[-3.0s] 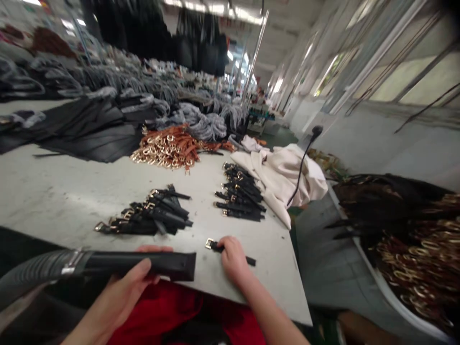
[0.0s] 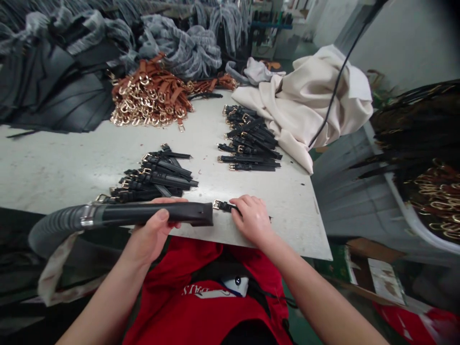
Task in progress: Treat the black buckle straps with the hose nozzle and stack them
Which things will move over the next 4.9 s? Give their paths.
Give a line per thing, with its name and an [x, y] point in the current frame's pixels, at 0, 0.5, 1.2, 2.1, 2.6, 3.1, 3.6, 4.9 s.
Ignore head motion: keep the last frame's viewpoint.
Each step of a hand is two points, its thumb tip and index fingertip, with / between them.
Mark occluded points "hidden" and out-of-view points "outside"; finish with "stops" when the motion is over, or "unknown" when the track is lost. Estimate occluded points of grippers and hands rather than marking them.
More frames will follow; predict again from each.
black hose nozzle: [157, 213] [172, 211] [187, 198] [178, 202] [188, 202] [167, 198] [178, 199] [208, 213]
black buckle strap: [240, 211] [243, 212] [246, 213] [245, 213] [247, 213] [245, 212] [246, 213] [251, 217]
left hand: [170, 210]/[174, 203] [189, 210]/[191, 204] [196, 193]/[197, 190] [190, 196]/[192, 192] [201, 203]/[201, 197] [182, 194]/[183, 188] [190, 194]/[190, 189] [219, 214]/[217, 206]
right hand: [233, 208]/[230, 202] [228, 213]/[224, 203] [234, 213]/[227, 207] [234, 212]/[228, 206] [234, 213]/[228, 207] [234, 212]/[227, 206] [234, 212]/[227, 205] [245, 219]/[239, 207]

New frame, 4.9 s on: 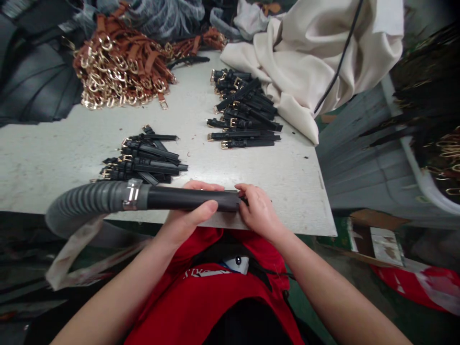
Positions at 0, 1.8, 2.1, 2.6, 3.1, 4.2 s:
black hose nozzle: [192, 200] [95, 224] [96, 233] [102, 235] [106, 237] [160, 191]
black buckle strap: [246, 199] [240, 164] [236, 138] hidden hidden hidden
black buckle strap: hidden hidden hidden [158, 155] [231, 187] [235, 190]
left hand: [204, 201]/[203, 192] [110, 213]/[117, 206] [102, 224]/[122, 213] [104, 228]/[128, 217] [122, 228]/[137, 217] [179, 184]/[181, 178]
right hand: [240, 202]/[232, 190] [242, 166]/[238, 165] [241, 128]/[242, 124] [178, 158]/[181, 163] [240, 190]/[241, 181] [224, 194]/[216, 189]

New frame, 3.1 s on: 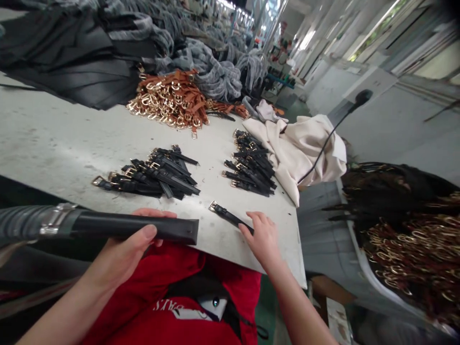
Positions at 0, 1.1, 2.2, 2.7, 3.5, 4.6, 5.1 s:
black hose nozzle: [137, 228] [190, 203] [198, 203] [211, 200] [219, 202] [180, 207] [223, 202]
black buckle strap: [232, 218] [236, 222] [236, 223] [237, 224] [241, 223] [235, 222] [243, 224]
left hand: [158, 224]/[162, 218] [208, 202]/[206, 198] [217, 207]/[213, 200] [233, 209]/[229, 203] [230, 204]/[226, 200] [202, 210]/[201, 203] [235, 206]/[232, 201]
right hand: [240, 223]/[242, 216] [226, 223]/[220, 216] [238, 223]/[235, 219] [238, 221]/[234, 222] [238, 220]/[235, 221] [237, 223]/[234, 214] [241, 223]/[235, 210]

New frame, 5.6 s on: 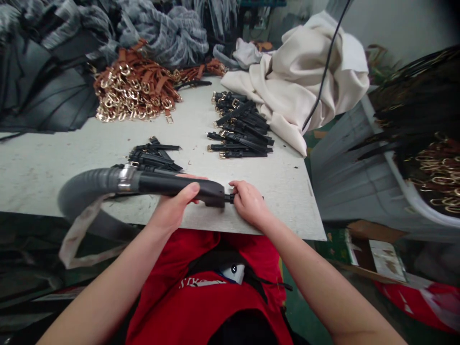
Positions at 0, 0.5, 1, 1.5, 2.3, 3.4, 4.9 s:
black hose nozzle: [181, 188] [122, 222] [126, 224] [130, 225] [130, 229] [163, 221] [159, 218]
black buckle strap: [238, 198] [237, 209] [236, 217] [237, 218] [236, 218] [233, 210] [231, 210]
left hand: [198, 185]/[197, 181] [151, 218]/[156, 208] [155, 220]/[159, 210] [157, 223]/[161, 212] [153, 226]/[157, 215] [187, 216]/[185, 206] [178, 215]/[177, 208]
right hand: [238, 193]/[228, 186] [229, 209]/[228, 209] [232, 220]/[224, 218] [230, 222]/[226, 219] [234, 222]/[225, 216] [230, 212]/[224, 207] [233, 212]/[225, 207]

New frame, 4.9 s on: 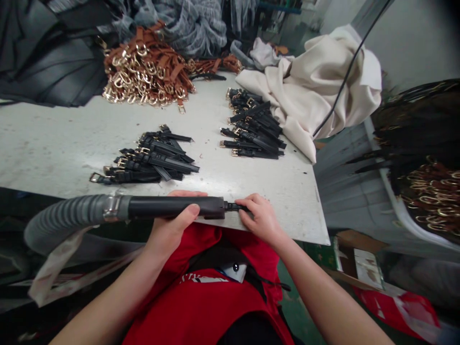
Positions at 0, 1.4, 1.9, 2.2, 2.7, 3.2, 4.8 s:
black hose nozzle: [177, 207] [202, 205] [150, 196] [133, 216] [179, 216] [205, 201] hidden
black buckle strap: [241, 207] [246, 203] [239, 203] [241, 205] [244, 214] [251, 215] [249, 138]
left hand: [197, 205]/[195, 199] [226, 208]/[221, 199] [166, 184]/[167, 182] [149, 205]/[155, 197] [202, 212]/[199, 203] [221, 204]/[219, 197] unknown
right hand: [242, 209]/[234, 203] [247, 207]/[239, 195] [245, 206]/[240, 197] [243, 208]/[246, 205] [247, 218]/[242, 215] [248, 217]/[242, 213] [257, 142]/[259, 140]

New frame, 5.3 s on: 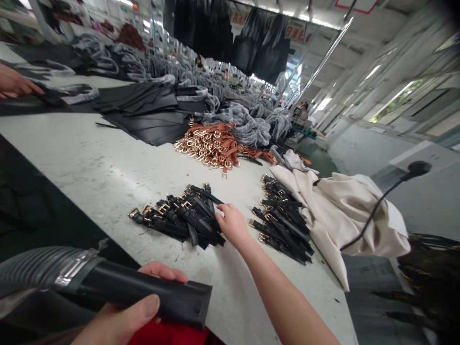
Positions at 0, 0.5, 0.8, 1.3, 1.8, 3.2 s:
black hose nozzle: [147, 293] [144, 305] [139, 309] [197, 299] [248, 277] [238, 270]
black buckle strap: [211, 196] [222, 206] [258, 287] [261, 294] [269, 299] [259, 301]
left hand: [156, 293]/[167, 279] [155, 305]/[167, 288] [164, 312]/[170, 294] [225, 304]/[218, 281] [269, 291]/[261, 273] [260, 284]/[252, 270]
right hand: [218, 212]/[217, 207] [231, 220]/[230, 219] [279, 314]/[274, 303] [254, 294]/[250, 282] [266, 290]/[257, 287] [259, 290]/[252, 288]

